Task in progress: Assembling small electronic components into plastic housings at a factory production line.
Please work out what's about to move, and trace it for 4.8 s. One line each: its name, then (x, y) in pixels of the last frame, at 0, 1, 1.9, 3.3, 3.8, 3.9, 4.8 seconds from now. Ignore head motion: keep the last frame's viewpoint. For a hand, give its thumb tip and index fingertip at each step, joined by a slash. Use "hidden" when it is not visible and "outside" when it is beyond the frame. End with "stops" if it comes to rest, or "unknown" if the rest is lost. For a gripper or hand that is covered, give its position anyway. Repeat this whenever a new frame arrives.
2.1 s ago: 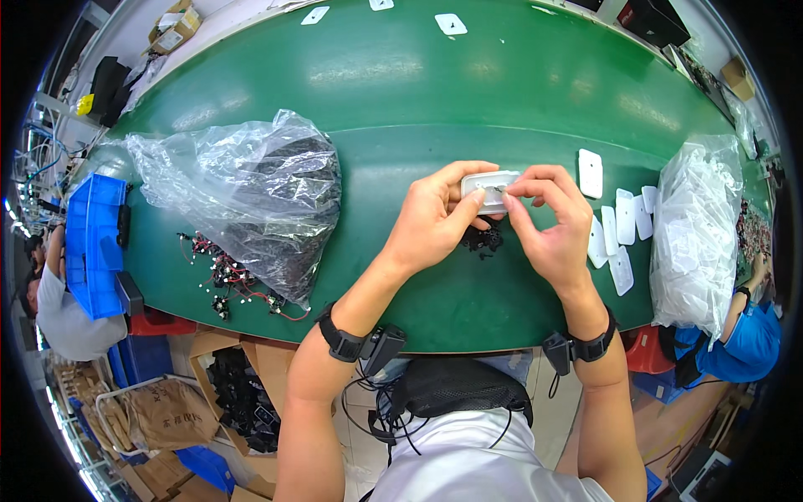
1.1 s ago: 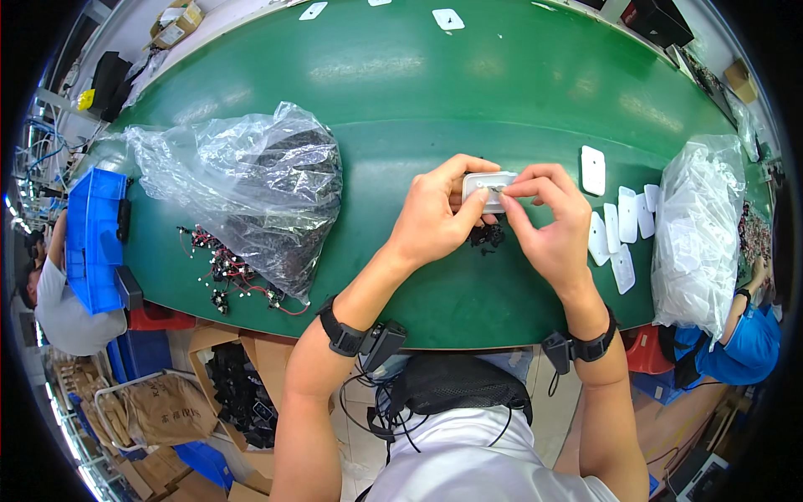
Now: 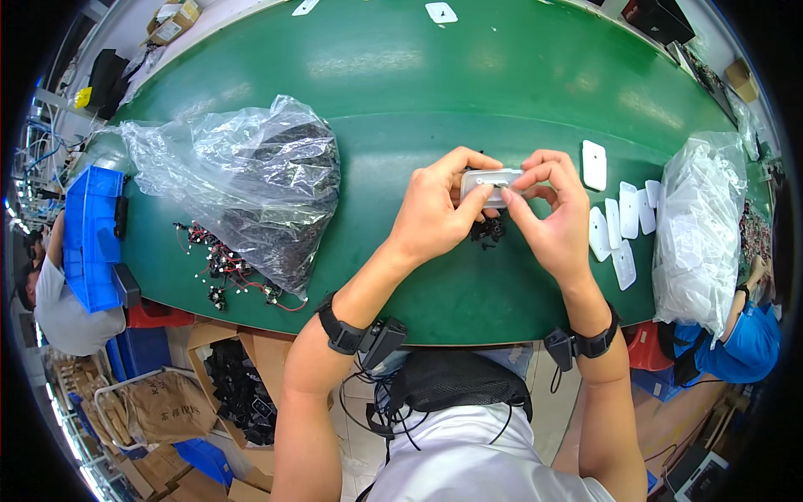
white plastic housing: (491, 187) (490, 192) (492, 194) (496, 191) (484, 40) (498, 5) (472, 7)
white plastic housing: (593, 166) (593, 166) (593, 166) (593, 166) (586, 158) (584, 156) (569, 142)
left hand: (490, 186)/(494, 168) (487, 189)/(495, 178) (489, 192)/(493, 175) (495, 190)/(499, 173) (415, 122)/(417, 110) (421, 121)/(423, 110) (429, 130)/(429, 119)
right hand: (510, 192)/(519, 179) (502, 197)/(503, 178) (505, 196)/(507, 177) (508, 195)/(510, 179) (503, 49)/(497, 52) (513, 17)/(508, 27) (558, 148)/(559, 121)

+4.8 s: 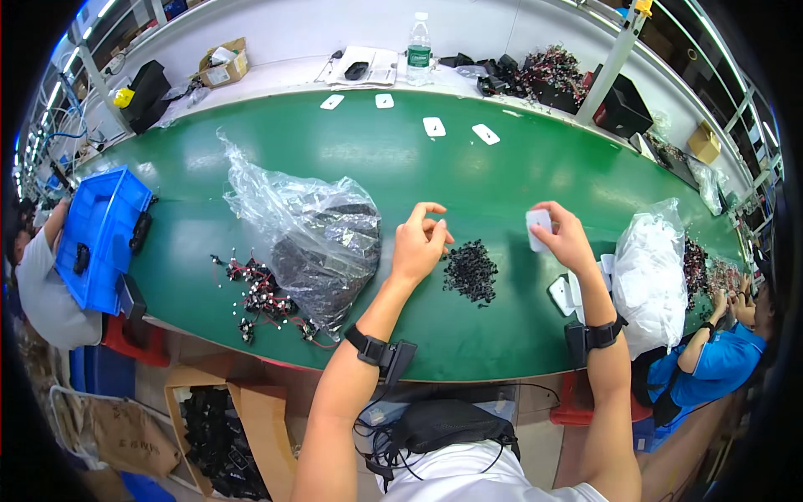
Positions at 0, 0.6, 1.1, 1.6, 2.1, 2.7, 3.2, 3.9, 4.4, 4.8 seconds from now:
white plastic housing: (540, 230) (444, 223) (451, 225) (464, 237) (465, 240) (473, 242) (477, 248) (477, 238) (475, 237) (481, 232)
small black component: hidden hidden hidden (480, 258) (493, 235) (479, 244) (483, 241) (490, 237) (492, 235) (479, 240)
left hand: (442, 221)/(442, 213) (443, 220)/(447, 208) (447, 227)/(446, 218) (462, 239)/(462, 231) (464, 245)/(471, 230) (464, 263)/(475, 232) (478, 260)/(477, 238) (471, 235)/(463, 234) (469, 235)/(461, 236) (470, 237)/(471, 242)
right hand: (532, 236)/(533, 216) (487, 255)/(490, 236) (484, 266)/(484, 256) (489, 260)/(484, 252) (494, 241)/(494, 228) (487, 249)/(486, 242) (488, 248)/(487, 239) (495, 241)/(498, 232) (494, 243)/(497, 236) (486, 248)/(490, 240)

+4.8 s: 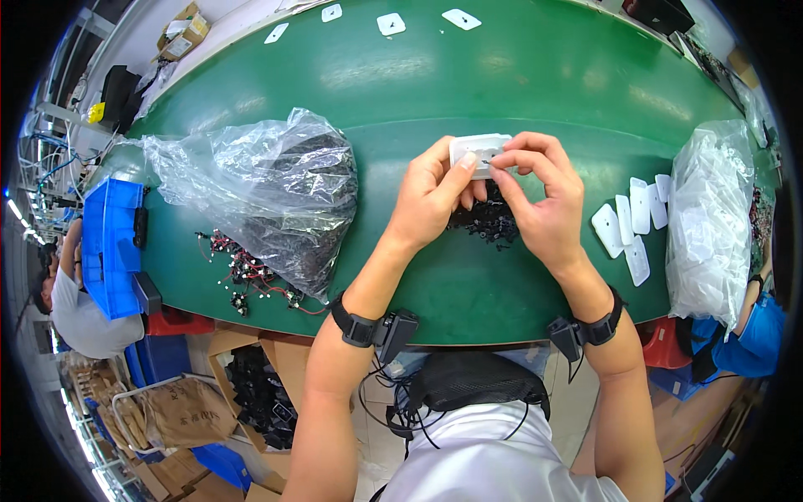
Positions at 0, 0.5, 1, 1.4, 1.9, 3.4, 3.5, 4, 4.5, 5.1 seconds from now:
white plastic housing: (481, 156) (487, 161) (488, 168) (488, 171) (486, 174) (485, 177) (487, 172) (504, 45) (488, 20) (488, 20)
left hand: (475, 158)/(479, 163) (483, 167)/(487, 170) (482, 172)/(485, 176) (482, 175)/(482, 180) (480, 174)/(480, 182) (482, 173)/(484, 176) (476, 169)/(485, 172) (436, 128)/(455, 141) (437, 123)/(448, 135) (448, 121)/(457, 129)
right hand: (501, 170)/(504, 160) (505, 170)/(513, 156) (501, 169)/(500, 151) (500, 176)/(500, 158) (498, 179)/(500, 164) (499, 176)/(492, 161) (503, 170)/(492, 155) (513, 47)/(511, 52) (565, 372)/(550, 354) (502, 369)/(514, 334)

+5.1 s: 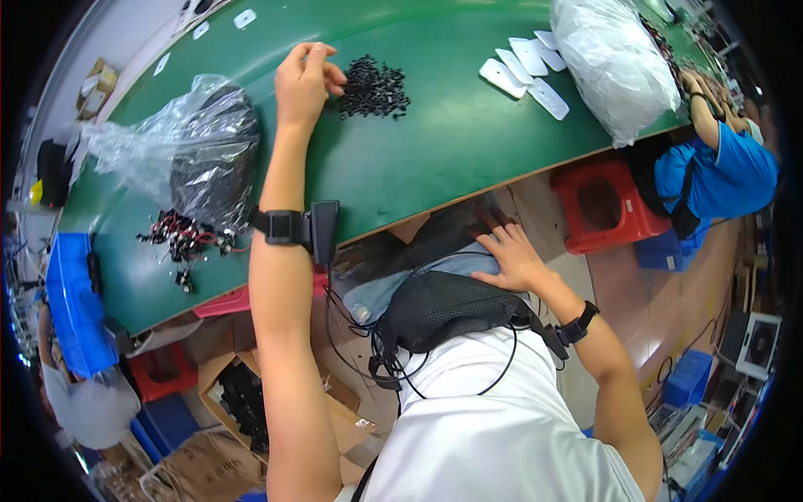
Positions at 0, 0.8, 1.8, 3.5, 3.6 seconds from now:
left hand: (320, 45)/(332, 52) (331, 51)/(339, 55) (360, 65)/(361, 64) (373, 59)/(375, 58) (374, 59)/(375, 58)
right hand: (477, 278)/(471, 236) (522, 306)/(503, 288) (492, 278)/(494, 271) (504, 261)/(504, 252) (503, 266)/(503, 257)

